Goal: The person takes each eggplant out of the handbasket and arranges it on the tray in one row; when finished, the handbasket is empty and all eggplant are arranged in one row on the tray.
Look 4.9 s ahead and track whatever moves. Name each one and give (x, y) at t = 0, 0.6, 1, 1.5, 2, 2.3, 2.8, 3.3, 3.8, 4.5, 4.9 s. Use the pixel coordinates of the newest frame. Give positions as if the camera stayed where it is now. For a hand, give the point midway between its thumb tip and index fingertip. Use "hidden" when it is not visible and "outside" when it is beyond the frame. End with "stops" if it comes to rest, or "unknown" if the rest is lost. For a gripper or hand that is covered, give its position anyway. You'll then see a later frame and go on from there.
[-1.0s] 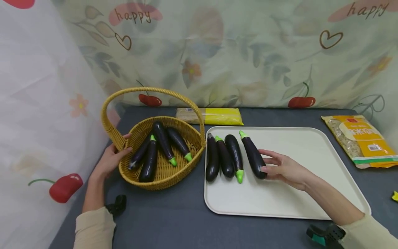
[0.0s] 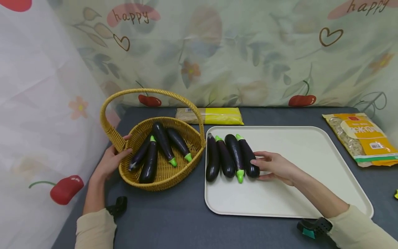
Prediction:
purple eggplant with green stem: (178, 142) (178, 142) (178, 142) (178, 142) (178, 142) (178, 142) (178, 142) (175, 145) (173, 146) (172, 141) (168, 139)
right hand: (250, 156) (259, 142) (256, 131) (217, 138) (177, 144) (172, 137) (175, 130) (176, 137) (175, 140) (174, 136) (170, 131)

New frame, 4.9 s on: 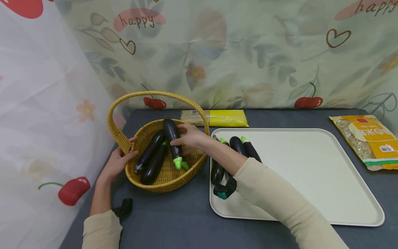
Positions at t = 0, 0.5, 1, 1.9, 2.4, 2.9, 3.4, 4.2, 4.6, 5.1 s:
purple eggplant with green stem: (174, 142) (179, 151) (205, 170) (271, 155) (266, 158) stops
right hand: (175, 134) (182, 141) (207, 156) (266, 146) (263, 147) (263, 146) (269, 133) (216, 148) (186, 146) (174, 138)

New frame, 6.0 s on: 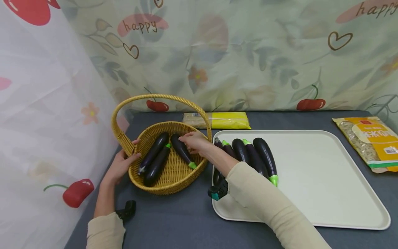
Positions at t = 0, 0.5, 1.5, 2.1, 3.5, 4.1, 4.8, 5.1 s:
purple eggplant with green stem: (182, 150) (179, 152) (172, 145) (192, 159) (282, 152) (283, 155) (284, 158) (285, 158)
right hand: (182, 137) (180, 143) (174, 139) (191, 150) (280, 147) stops

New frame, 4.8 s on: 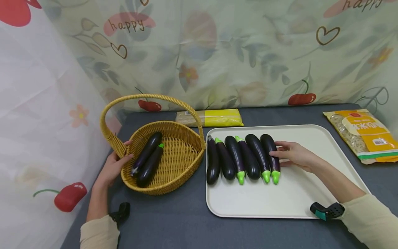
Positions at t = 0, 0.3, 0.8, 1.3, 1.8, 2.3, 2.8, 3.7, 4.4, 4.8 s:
purple eggplant with green stem: (150, 167) (150, 167) (150, 167) (150, 167) (150, 167) (150, 167) (150, 167) (148, 170) (150, 160) (152, 154)
right hand: (269, 147) (270, 145) (278, 130) (249, 138) (205, 152) (171, 150) (160, 150) (152, 157) (153, 151) (159, 143)

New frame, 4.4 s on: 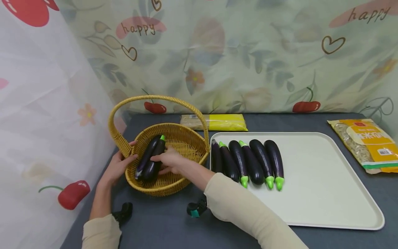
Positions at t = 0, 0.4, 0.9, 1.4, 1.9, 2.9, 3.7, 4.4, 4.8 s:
purple eggplant with green stem: (154, 160) (157, 154) (175, 163) (205, 171) (234, 183) (294, 158) (292, 164) stops
right hand: (158, 151) (164, 143) (179, 150) (205, 156) (232, 168) (293, 148) (289, 153) (286, 154) (291, 147)

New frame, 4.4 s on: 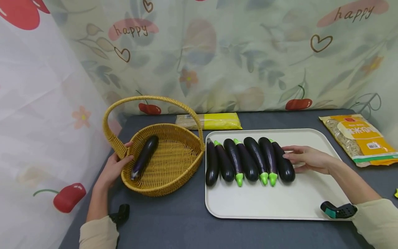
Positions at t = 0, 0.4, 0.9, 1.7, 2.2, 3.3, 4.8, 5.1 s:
right hand: (280, 151) (285, 144) (276, 132) (202, 150) (169, 150) (156, 146) (143, 153) (144, 154)

